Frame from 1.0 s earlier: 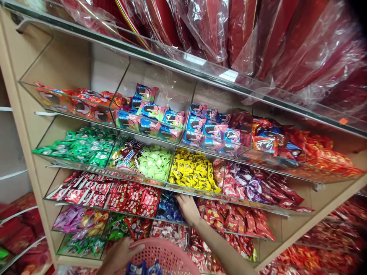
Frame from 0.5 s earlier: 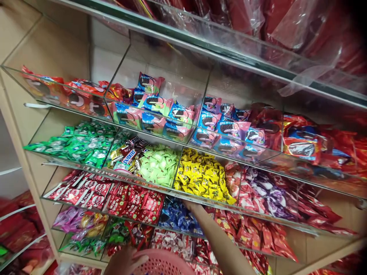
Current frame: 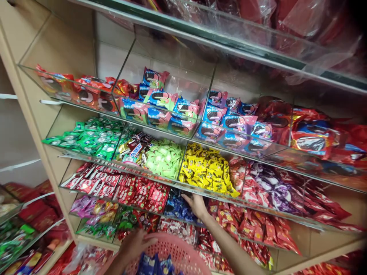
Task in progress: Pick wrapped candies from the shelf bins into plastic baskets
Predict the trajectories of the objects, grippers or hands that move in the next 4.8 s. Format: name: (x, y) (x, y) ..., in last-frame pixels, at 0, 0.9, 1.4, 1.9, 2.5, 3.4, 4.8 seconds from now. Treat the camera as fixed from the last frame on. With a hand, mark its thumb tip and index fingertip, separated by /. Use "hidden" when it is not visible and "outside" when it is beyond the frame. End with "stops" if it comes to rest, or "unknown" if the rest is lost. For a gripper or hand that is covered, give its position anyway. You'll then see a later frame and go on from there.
pink plastic basket: (163, 260) outside outside outside outside (169, 270) (166, 261)
left hand: (155, 236)/(144, 243) (156, 237)/(146, 247) (159, 232)/(147, 239) (170, 233)/(158, 235) (168, 243)/(154, 248) (166, 236)/(154, 241) (162, 236)/(152, 241)
right hand: (183, 196)/(184, 190) outside outside outside (193, 209)/(195, 202) (198, 204)/(195, 198) (175, 199)/(176, 188)

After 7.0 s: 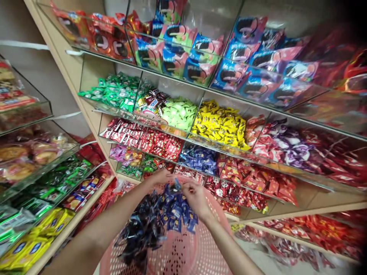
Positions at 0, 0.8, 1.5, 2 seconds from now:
pink plastic basket: (169, 237) (181, 219) (182, 198) (182, 192)
right hand: (185, 187)/(182, 191) (147, 214)/(141, 214) (191, 178)/(188, 180) (192, 153)/(194, 156)

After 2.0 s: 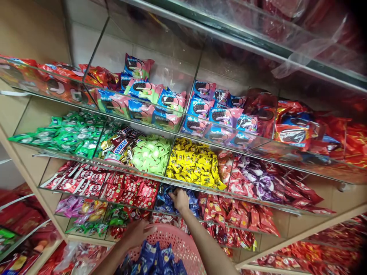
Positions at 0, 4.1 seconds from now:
pink plastic basket: (161, 255) outside
left hand: (155, 227)/(146, 235) (167, 244)/(152, 249)
right hand: (171, 193)/(173, 196) outside/(243, 259)

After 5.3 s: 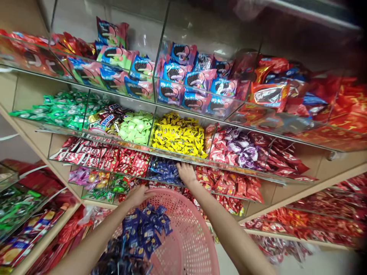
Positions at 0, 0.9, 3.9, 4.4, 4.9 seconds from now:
pink plastic basket: (161, 238) (164, 233) (183, 253) (199, 258) (211, 252)
left hand: (156, 193)/(146, 197) (161, 196)/(152, 198) (184, 197)/(172, 199) (192, 200)/(179, 202) (196, 200)/(183, 201)
right hand: (180, 169)/(178, 167) (170, 220)/(167, 210) unknown

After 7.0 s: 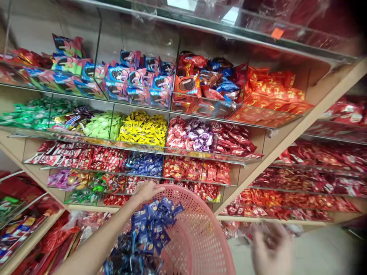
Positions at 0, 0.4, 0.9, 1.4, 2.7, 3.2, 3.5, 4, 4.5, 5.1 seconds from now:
pink plastic basket: (169, 237) (170, 231) (171, 228) (173, 235) (175, 226) (172, 230) (173, 224) (170, 225) (171, 221) (173, 218)
left hand: (163, 190)/(152, 196) (164, 191)/(155, 194) (164, 189)/(155, 195) (166, 190)/(156, 196) (167, 187)/(158, 191) (169, 188)/(161, 192) (166, 186)/(157, 191) stops

